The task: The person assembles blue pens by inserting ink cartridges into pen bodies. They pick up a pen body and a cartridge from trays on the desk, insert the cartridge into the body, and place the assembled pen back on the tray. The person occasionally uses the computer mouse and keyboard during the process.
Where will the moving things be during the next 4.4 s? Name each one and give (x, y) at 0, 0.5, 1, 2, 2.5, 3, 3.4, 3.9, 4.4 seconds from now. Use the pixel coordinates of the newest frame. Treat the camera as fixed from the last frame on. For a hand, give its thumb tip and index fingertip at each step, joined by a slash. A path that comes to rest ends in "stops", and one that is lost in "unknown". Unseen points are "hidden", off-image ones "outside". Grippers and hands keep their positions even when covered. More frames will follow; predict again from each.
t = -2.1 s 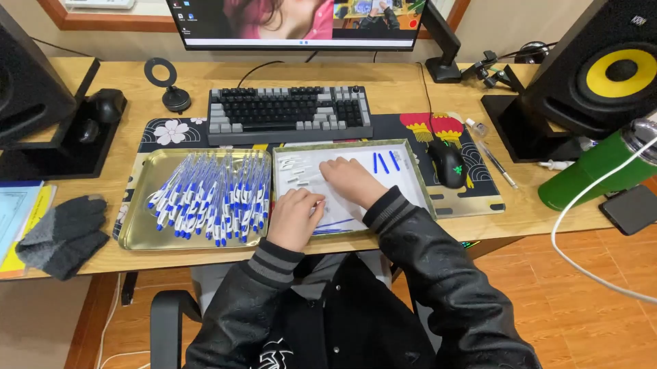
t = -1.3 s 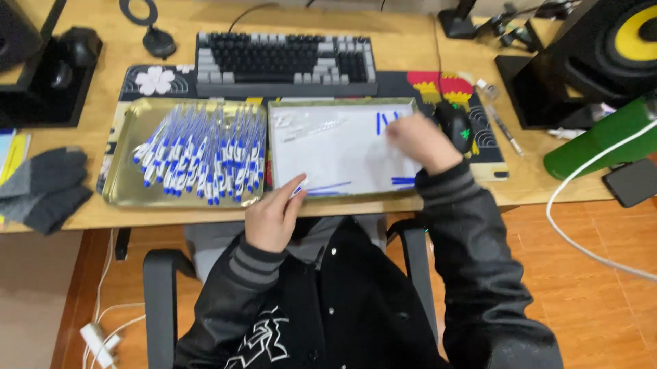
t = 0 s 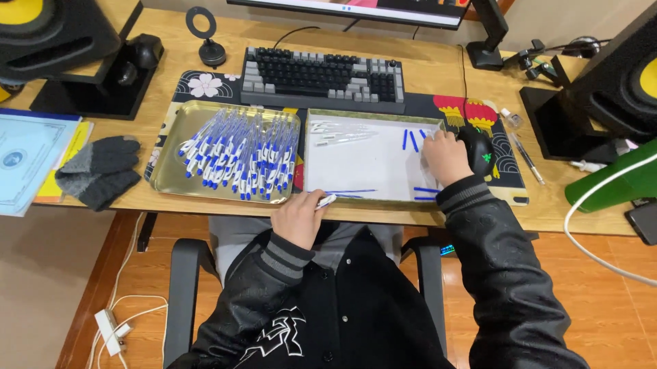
clear pen body with white clip: (324, 201) (324, 201) (324, 202) (323, 202) (341, 151) (335, 173) stops
left hand: (325, 209)/(322, 195) (321, 209)/(322, 194) (320, 210)/(321, 194) (320, 210)/(321, 194) (338, 159)/(339, 141) (337, 174)/(339, 163) stops
right hand: (433, 149)/(432, 148) (427, 150)/(427, 151) (434, 150)/(434, 140) (436, 139)/(435, 137) (425, 129)/(431, 117) (362, 163)/(365, 154) (358, 165)/(361, 156) (355, 167)/(354, 161) (366, 159)/(358, 154)

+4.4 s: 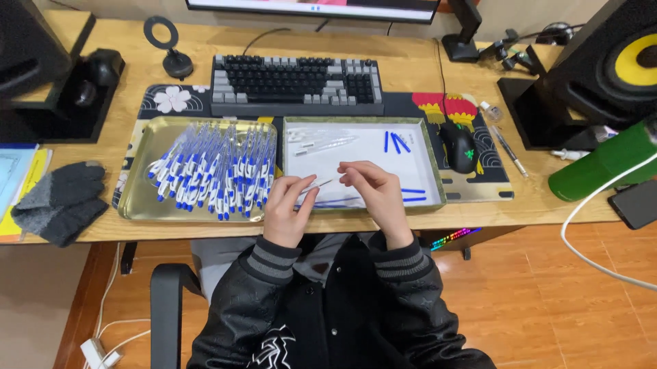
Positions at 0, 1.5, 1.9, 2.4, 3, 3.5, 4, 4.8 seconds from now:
blue pen plunger: (413, 191) (413, 191) (413, 191) (413, 191) (413, 191) (413, 191) (400, 183) (375, 168)
left hand: (314, 187)/(315, 176) (311, 187)/(310, 177) (308, 187)/(307, 176) (312, 188)/(312, 177) (309, 187)/(309, 177) (310, 188)/(312, 179) (309, 188)/(306, 183) (321, 194)/(313, 189)
right hand: (347, 172)/(338, 167) (353, 165)/(361, 156) (344, 170)/(352, 163) (334, 176)/(339, 170) (344, 169)/(349, 163) (330, 180)/(331, 174) (391, 178)/(392, 175) (374, 166)/(365, 159)

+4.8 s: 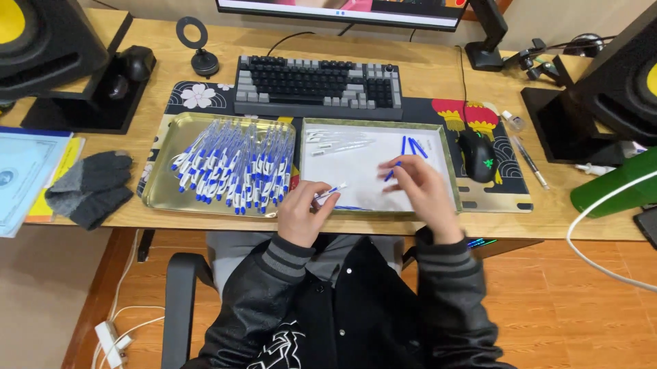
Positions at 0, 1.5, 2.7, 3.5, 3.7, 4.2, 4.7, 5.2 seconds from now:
clear pen body with white clip: (325, 195) (339, 200) (351, 202) (310, 193) (318, 192) (321, 201) (324, 204) (319, 201)
blue pen plunger: (392, 172) (368, 195) (365, 199) hidden hidden hidden hidden hidden
left hand: (337, 195)/(330, 189) (341, 205)/(347, 196) (353, 204)/(356, 192) (309, 185)/(321, 191) (306, 186)/(309, 178) (314, 187)/(298, 165) (318, 190)/(294, 157) (308, 186)/(278, 156)
right hand: (391, 170)/(383, 162) (360, 201)/(353, 194) (359, 214)/(368, 148) (483, 160)/(494, 137) (468, 161)/(476, 143) (471, 164)/(481, 145) (464, 160)/(473, 140) (466, 161)/(475, 143)

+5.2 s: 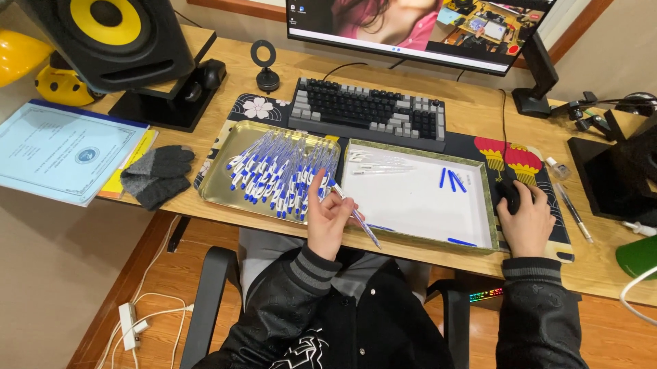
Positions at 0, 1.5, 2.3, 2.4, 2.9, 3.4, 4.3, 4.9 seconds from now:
clear pen body with white clip: (357, 216) (347, 208) (362, 229) (358, 225) (374, 214) (362, 216) (367, 210) (367, 210)
black computer mouse: (510, 197) (533, 211) (542, 214) (540, 212) (536, 220) stops
left hand: (350, 200)/(325, 170) (339, 193)/(323, 174) (354, 212)/(345, 188) (354, 208)/(336, 178) (373, 209)/(366, 200) (359, 206)/(355, 200) (318, 143)/(321, 116) (336, 130)/(330, 109)
right hand: (505, 201)/(515, 184) (525, 214)/(544, 201) (533, 195)/(559, 187) (527, 194)/(559, 184) (361, 132)/(360, 112) (325, 123)/(331, 108) (390, 106)/(402, 104) (345, 113)/(349, 103)

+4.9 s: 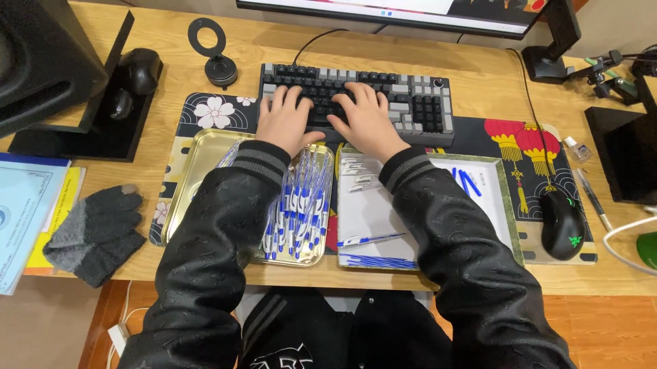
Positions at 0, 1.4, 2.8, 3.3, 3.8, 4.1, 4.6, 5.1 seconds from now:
clear pen body with white clip: (371, 239) (371, 243) (377, 180) (303, 196) hidden hidden hidden hidden
black computer mouse: (562, 224) (562, 224) (562, 224) (562, 224) (562, 224) (557, 209) (540, 215) (546, 201)
left hand: (321, 134)/(310, 107) (371, 262)/(373, 238) (371, 276)/(369, 267) (291, 275)/(290, 270) (305, 270)/(301, 269) (327, 288)/(330, 286) (329, 289)/(333, 291) (338, 296)/(341, 296)
right hand: (331, 116)/(333, 100) (388, 260)/(383, 256) (397, 188)/(393, 183) (306, 186)/(305, 182) (495, 163)/(488, 157) (545, 204)/(576, 187) (534, 218)/(547, 204) (545, 206)/(558, 194)

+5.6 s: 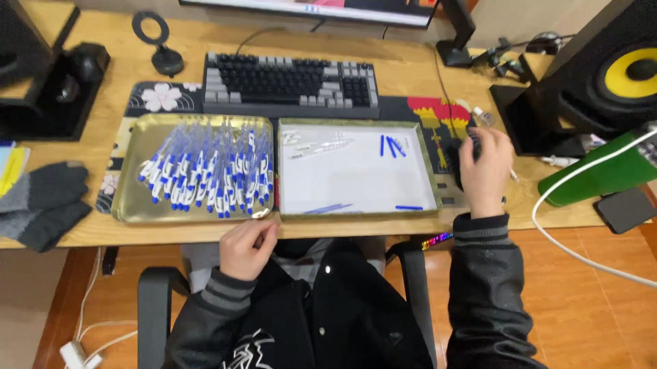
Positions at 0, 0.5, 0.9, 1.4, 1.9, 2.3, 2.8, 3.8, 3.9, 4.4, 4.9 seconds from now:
black computer mouse: (469, 156) (468, 165) (468, 165) (468, 165) (468, 165) (468, 165) (468, 165) (467, 155) (467, 154) (456, 159) (463, 155)
clear pen body with white clip: (318, 152) (318, 152) (313, 156) (314, 182) (302, 211) (312, 219) (318, 227) (307, 224) (305, 222) (302, 224) (302, 218)
left hand: (275, 225)/(275, 225) (279, 226)/(279, 229) (277, 225)/(277, 228) (326, 192)/(317, 156) (313, 215)/(319, 203) (323, 220)/(330, 214) (334, 224)/(340, 217) (315, 225)/(318, 215) (315, 224)/(315, 214) (315, 224)/(317, 213) (306, 220)/(313, 210)
right hand: (469, 139)/(473, 130) (347, 152)/(345, 150) (333, 149)/(328, 148) (343, 208)/(331, 198) (402, 142)/(401, 142) (401, 137)/(396, 126) (339, 222)/(333, 216) (446, 140)/(444, 138) (462, 148)/(477, 138) (452, 165)/(463, 145) (456, 149)/(455, 142)

